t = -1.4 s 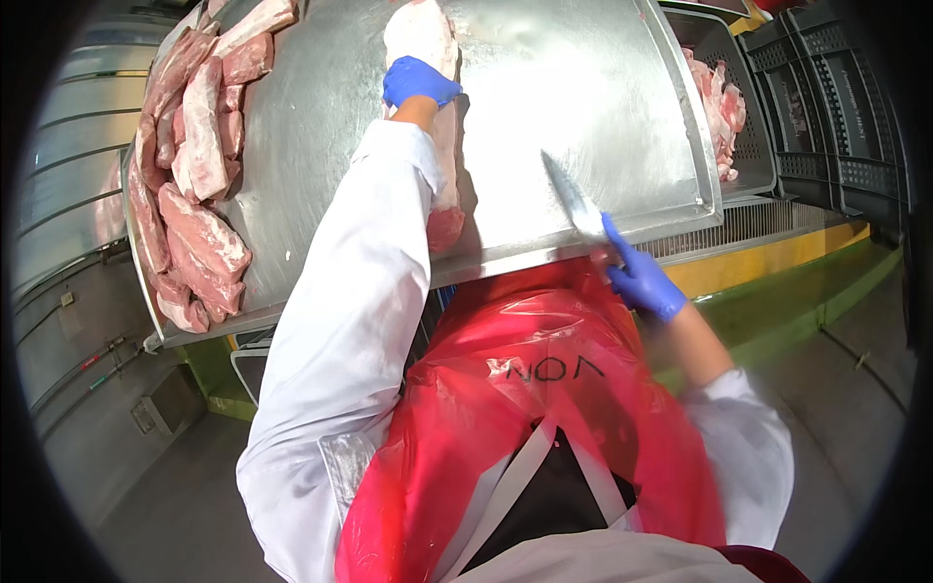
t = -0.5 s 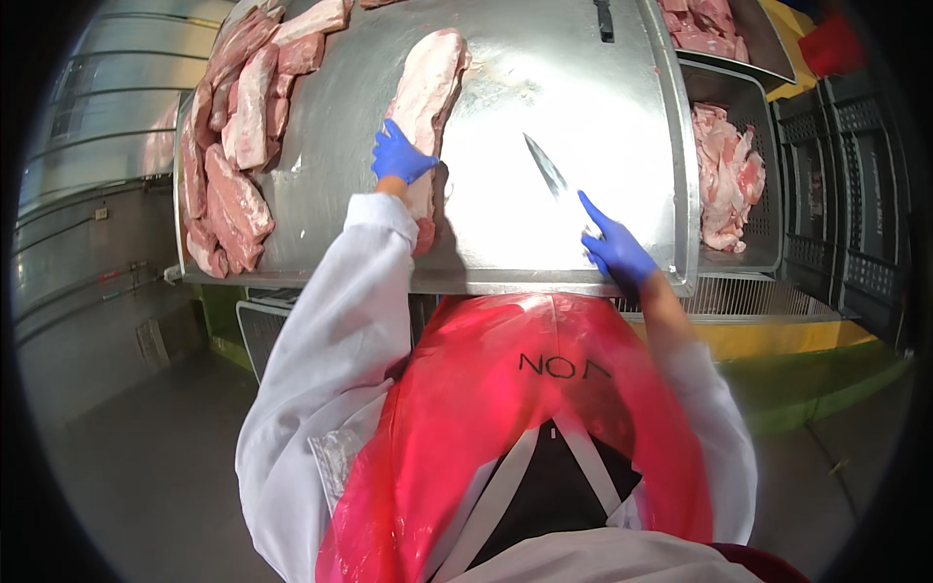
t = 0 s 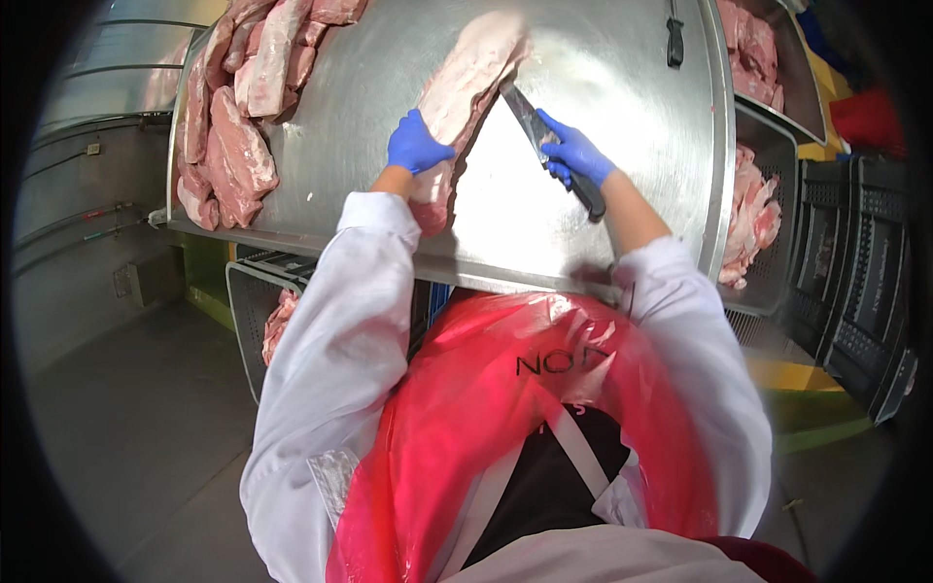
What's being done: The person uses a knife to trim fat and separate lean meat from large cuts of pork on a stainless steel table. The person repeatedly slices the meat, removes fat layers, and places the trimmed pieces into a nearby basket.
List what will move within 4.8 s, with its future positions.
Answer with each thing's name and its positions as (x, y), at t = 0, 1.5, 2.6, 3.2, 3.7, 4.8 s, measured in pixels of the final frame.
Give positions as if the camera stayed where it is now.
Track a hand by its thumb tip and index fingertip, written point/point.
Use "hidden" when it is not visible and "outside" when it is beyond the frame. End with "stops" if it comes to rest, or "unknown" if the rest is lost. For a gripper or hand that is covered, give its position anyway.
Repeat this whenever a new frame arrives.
large pork loin: (453, 117) (493, 171) (485, 169) (468, 178) (478, 188) (444, 189)
large black-handled butcher knife: (548, 143) (603, 161) (532, 205) (551, 152) (529, 148) (481, 240)
long pink pork strip: hidden (560, 124) (508, 100) (459, 115) (481, 137) (382, 165)
left hand: (453, 155)/(418, 118) (548, 135)/(545, 127) (522, 79)/(523, 76) (397, 167)/(386, 158) (471, 139)/(484, 123) (349, 117)/(352, 110)
right hand: (545, 149)/(539, 114) (593, 169)/(618, 133) (530, 209)/(530, 163) (552, 157)/(557, 116) (524, 150)/(533, 110) (484, 238)/(459, 202)

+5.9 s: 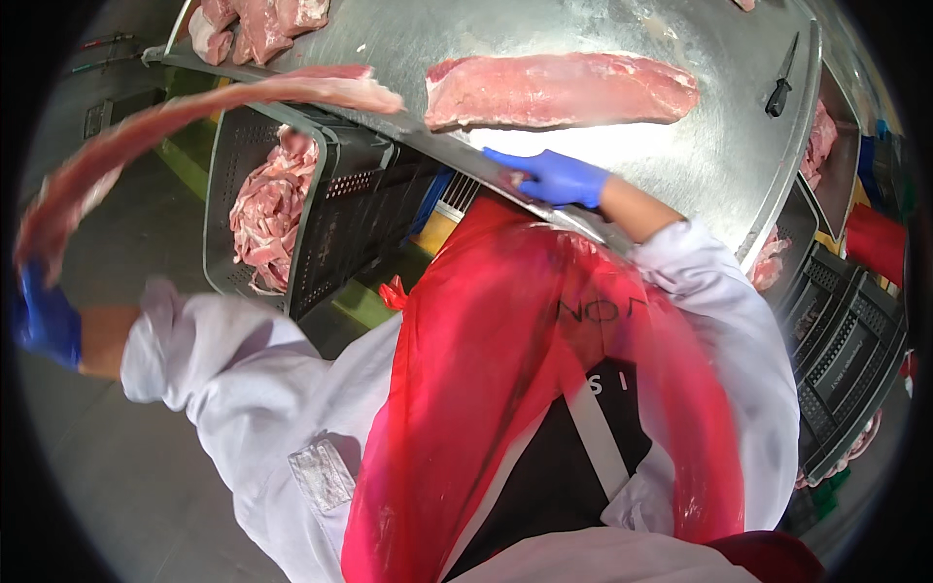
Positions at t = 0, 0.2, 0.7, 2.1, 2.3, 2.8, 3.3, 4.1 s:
large pork loin: (561, 90) (561, 90) (548, 87) (590, 104) stops
large black-handled butcher knife: (503, 178) (596, 107) (633, 46) (553, 56) (620, 95) (539, 48) (572, 96) (608, 99)
long pink pork strip: (200, 201) (180, 221) (278, 182) hidden hidden hidden hidden hidden
thin pink pork strip: hidden hidden hidden hidden hidden (521, 40) (513, 47) (510, 74)
right hand: (517, 176)/(484, 144) (591, 113)/(580, 69) (631, 52)/(630, 14) (575, 73)/(551, 36) (634, 122)/(610, 64) (563, 68)/(542, 31) (567, 90)/(549, 58) (619, 133)/(613, 74)

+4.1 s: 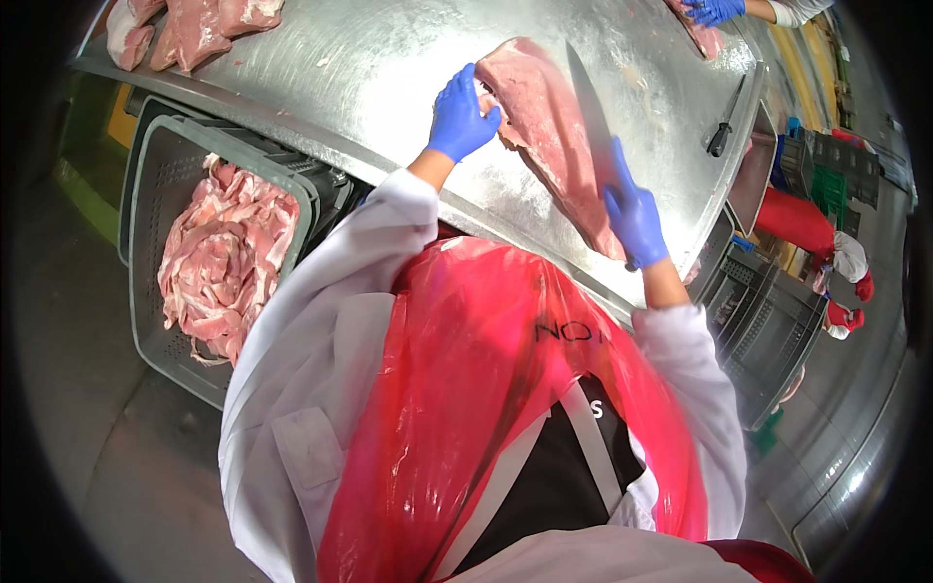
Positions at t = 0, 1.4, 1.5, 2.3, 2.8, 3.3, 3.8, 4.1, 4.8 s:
large pork loin: (557, 143) (557, 143) (557, 143) (557, 143) (557, 143) (565, 151) (531, 101) (611, 144) (588, 147)
large black-handled butcher knife: (605, 163) (581, 226) (597, 251) (632, 273) (634, 261) (634, 281) (627, 297) (647, 286) (658, 198)
thin pink pork strip: (496, 114) (499, 152) (493, 153) (237, 229) hidden hidden hidden hidden hidden
left hand: (491, 100)/(473, 76) (432, 116)/(419, 110) (419, 117)/(406, 114) (136, 300)/(124, 275) (462, 137)/(500, 88) (539, 129)/(531, 116) (509, 131)/(487, 114) (596, 157)/(639, 135) (587, 161)/(594, 128)
right hand: (609, 194)/(617, 143) (599, 243)/(584, 207) (611, 268)/(600, 235) (635, 290)/(646, 263) (630, 272)/(653, 249) (626, 290)/(652, 275) (617, 307)/(641, 294) (635, 293)/(661, 282) (648, 203)/(666, 197)

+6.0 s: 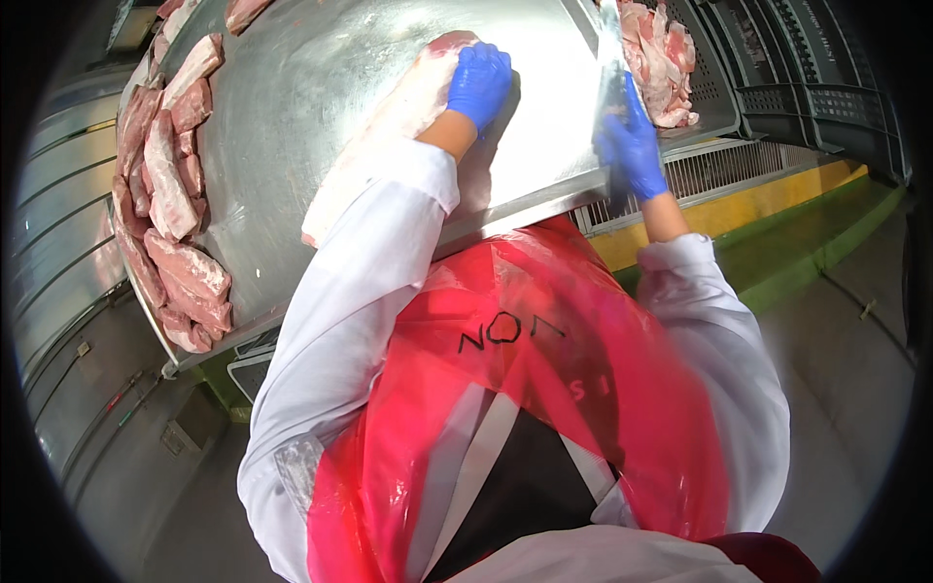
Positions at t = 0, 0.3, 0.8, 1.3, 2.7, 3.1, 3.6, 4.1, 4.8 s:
large pork loin: (404, 128) (392, 129) (406, 129) (400, 136) (385, 150) (388, 149) (392, 136) stops
large black-handled butcher knife: (612, 105) (545, 86) (476, 78) (466, 102) (400, 164) (416, 92) (409, 154) (390, 210) (347, 258)
pale strip of pork fat: hidden hidden (425, 45) (410, 79) (326, 181) (369, 196) (373, 188) (354, 206) outside
left hand: (496, 84)/(486, 67) (453, 60)/(442, 56) (425, 46)/(420, 52) (374, 37)/(380, 39) (148, 212)/(150, 205) (380, 208)/(367, 201) (378, 132)/(360, 135) (334, 134)/(320, 142) (712, 40)/outside
right hand: (604, 121)/(625, 83) (536, 90)/(544, 49) (492, 95)/(468, 62) (478, 107)/(449, 79) (408, 160)/(375, 130) (424, 102)/(393, 76) (439, 170)/(425, 158) (398, 222)/(396, 213) (365, 265)/(329, 237)

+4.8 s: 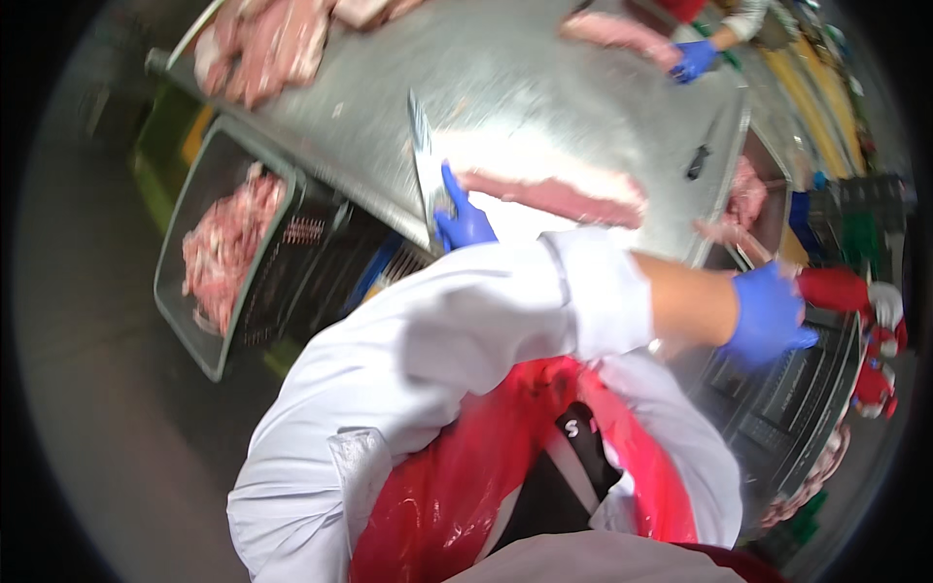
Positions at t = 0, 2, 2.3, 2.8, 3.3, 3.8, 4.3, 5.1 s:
large black-handled butcher knife: (436, 197) (639, 263) (640, 227) (629, 227) (597, 323) (639, 256) (621, 226) (606, 214)
left hand: (771, 339)/(804, 329) outside (474, 133)/(485, 102) (552, 176)/(563, 162) (565, 180)/(571, 168) (631, 191)/(620, 184) (641, 174)/(632, 171) (665, 160)/(655, 161)
right hand: (440, 217)/(447, 171) (627, 268)/(655, 254) (634, 231)/(656, 221) (619, 236)/(635, 222) (594, 325)/(619, 301) (636, 250)/(659, 241) (614, 228)/(634, 202) (595, 233)/(616, 208)

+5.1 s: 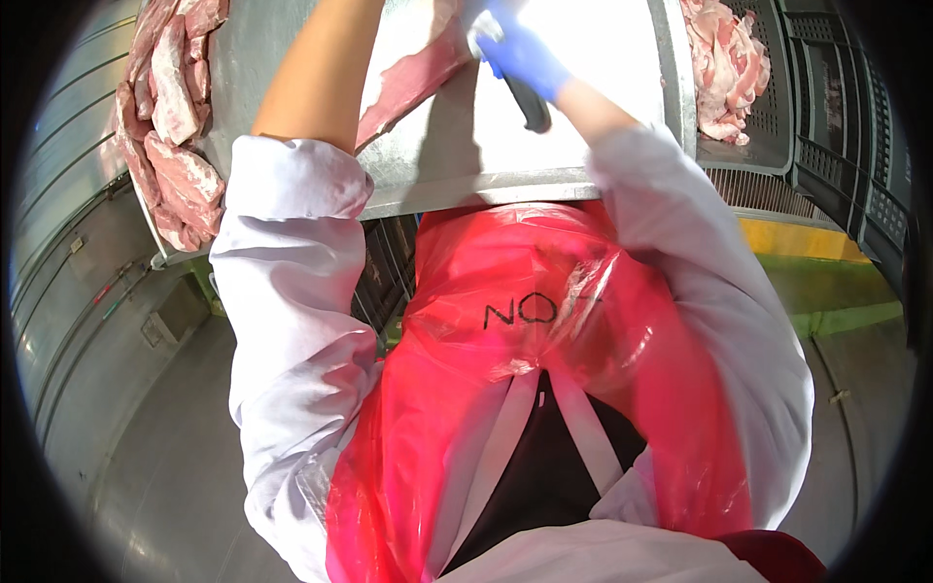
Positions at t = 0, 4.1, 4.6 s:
large black-handled butcher knife: (488, 36) (349, 136) (351, 181)
right hand: (494, 68)/(494, 18) (360, 146)/(339, 118) (351, 178)/(327, 150)

